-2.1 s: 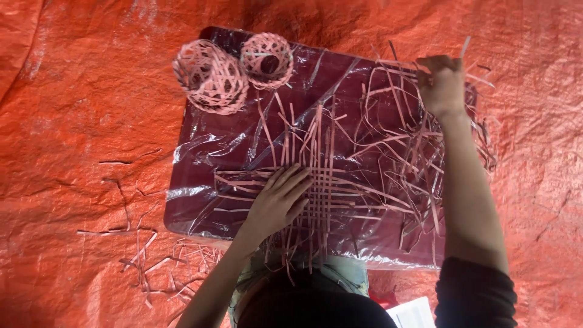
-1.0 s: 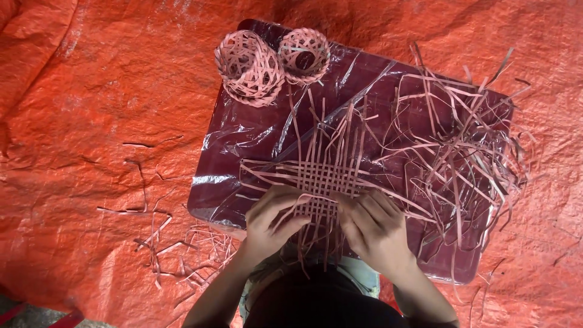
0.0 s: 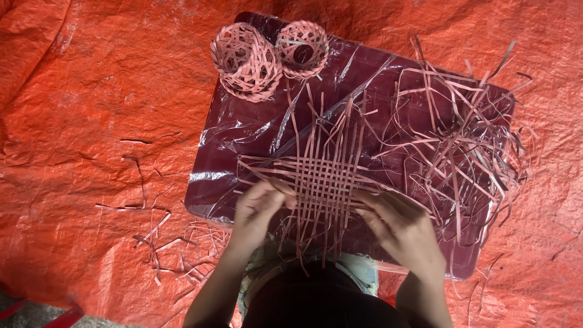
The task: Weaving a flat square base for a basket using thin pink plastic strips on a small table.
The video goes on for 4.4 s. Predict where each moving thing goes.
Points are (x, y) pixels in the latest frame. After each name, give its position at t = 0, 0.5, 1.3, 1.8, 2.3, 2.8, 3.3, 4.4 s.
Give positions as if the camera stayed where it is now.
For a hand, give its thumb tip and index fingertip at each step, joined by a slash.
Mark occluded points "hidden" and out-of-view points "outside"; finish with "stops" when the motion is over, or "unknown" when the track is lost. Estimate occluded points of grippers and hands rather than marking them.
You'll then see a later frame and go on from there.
thin pink plastic strip: (326, 200) (381, 189) (372, 116) (344, 115) (332, 109) (335, 107) (344, 105) (309, 102)
left hand: (282, 197)/(291, 194) (278, 181)/(286, 170) (318, 145)/(306, 129) (310, 150)/(314, 144) (314, 150)/(317, 141) (314, 156)/(319, 146) (313, 153)/(321, 140) (324, 146)/(329, 145)
right hand: (362, 208)/(358, 192) (406, 218)/(398, 209) (393, 173)/(381, 165) (350, 148)/(347, 149) (326, 140)/(323, 136) (325, 135)/(324, 130) (342, 133)/(333, 125) (335, 144)/(333, 147)

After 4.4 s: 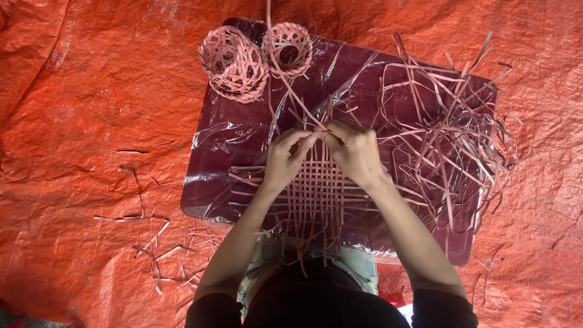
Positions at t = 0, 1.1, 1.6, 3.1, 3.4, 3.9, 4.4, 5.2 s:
thin pink plastic strip: (293, 94) (308, 103) (321, 101) (328, 95) (316, 101) (331, 100) (341, 99) (340, 122)
left hand: (311, 137)/(316, 136) (300, 147)/(297, 141) (311, 146)/(303, 135) (322, 148)/(318, 134) (319, 146)/(318, 136) (316, 143)/(318, 133) (322, 146)/(325, 141) (321, 141)/(315, 133)
right hand: (321, 134)/(319, 136) (310, 130)/(303, 124) (318, 127)/(312, 119) (328, 125)/(327, 122) (325, 127)/(327, 123) (335, 129)/(333, 125) (331, 128)/(336, 124) (329, 148)/(336, 129)

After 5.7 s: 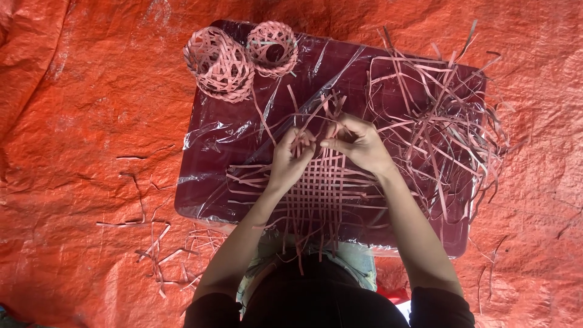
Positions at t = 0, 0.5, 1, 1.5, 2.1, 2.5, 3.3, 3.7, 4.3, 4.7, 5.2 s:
thin pink plastic strip: (330, 113) (332, 92) (331, 99) (329, 97) (327, 99) (331, 96) (346, 99) (350, 99) (353, 94) (352, 92) (364, 85)
left hand: (316, 146)/(311, 146) (327, 151)/(324, 149) (321, 155)/(324, 161) (327, 157)/(329, 160) (327, 158)/(333, 158) (330, 158)/(329, 136) (331, 159)/(337, 133) (332, 166)/(349, 154) (325, 169)/(344, 167) (331, 166)/(341, 163) (326, 171)/(344, 165)
right hand: (318, 146)/(323, 138) (339, 111)/(328, 99) (353, 113)/(347, 109) (322, 132)/(318, 120) (320, 137)/(321, 127) (338, 133)/(340, 133) (346, 135)/(346, 124) (349, 137)/(350, 127) (365, 115)/(356, 117) (356, 113)/(347, 118) (370, 130)/(361, 131)

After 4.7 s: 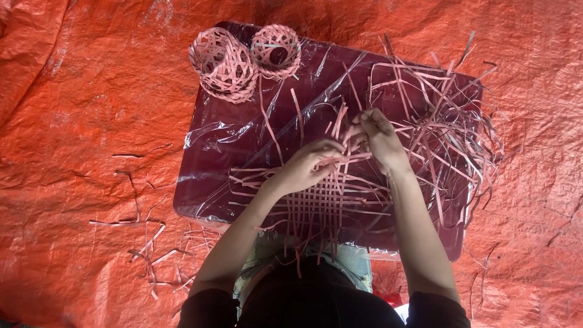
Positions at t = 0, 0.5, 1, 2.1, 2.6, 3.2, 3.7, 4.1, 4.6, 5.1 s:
thin pink plastic strip: (356, 96) (369, 88) (314, 147) (323, 146) stops
left hand: (334, 167)/(344, 165) (329, 173)/(347, 167) (329, 173)/(345, 170) (311, 165)/(310, 146) (311, 165)/(312, 141) (312, 166)/(312, 146) (312, 165)/(312, 146) (312, 165)/(309, 154) (313, 165)/(310, 156) (314, 164)/(310, 147)
right hand: (360, 116)/(351, 120) (375, 132)/(365, 134) (343, 153)/(343, 144) (361, 152)/(360, 146) (356, 149)/(359, 146) (346, 159)/(346, 148) (336, 179)/(343, 158) (335, 178)/(334, 158) (336, 177)/(334, 159) (335, 177)/(341, 143)

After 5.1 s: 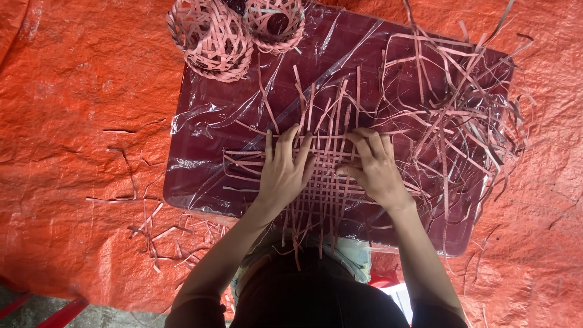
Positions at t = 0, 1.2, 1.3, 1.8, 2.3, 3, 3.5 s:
thin pink plastic strip: (324, 137) (323, 145) (323, 145) (322, 146) (323, 147) (327, 146) (328, 149)
left hand: (315, 156)/(310, 137) (311, 157)/(312, 143) (311, 157)/(312, 143) (312, 157)/(311, 146) (313, 155)/(308, 132) (317, 161)/(322, 145) (321, 166)/(323, 145)
right hand: (337, 172)/(345, 134) (337, 172)/(332, 151) (337, 172)/(334, 152) (337, 172)/(333, 151) (341, 161)/(340, 141) (347, 154)/(347, 142) (342, 163)/(344, 151)

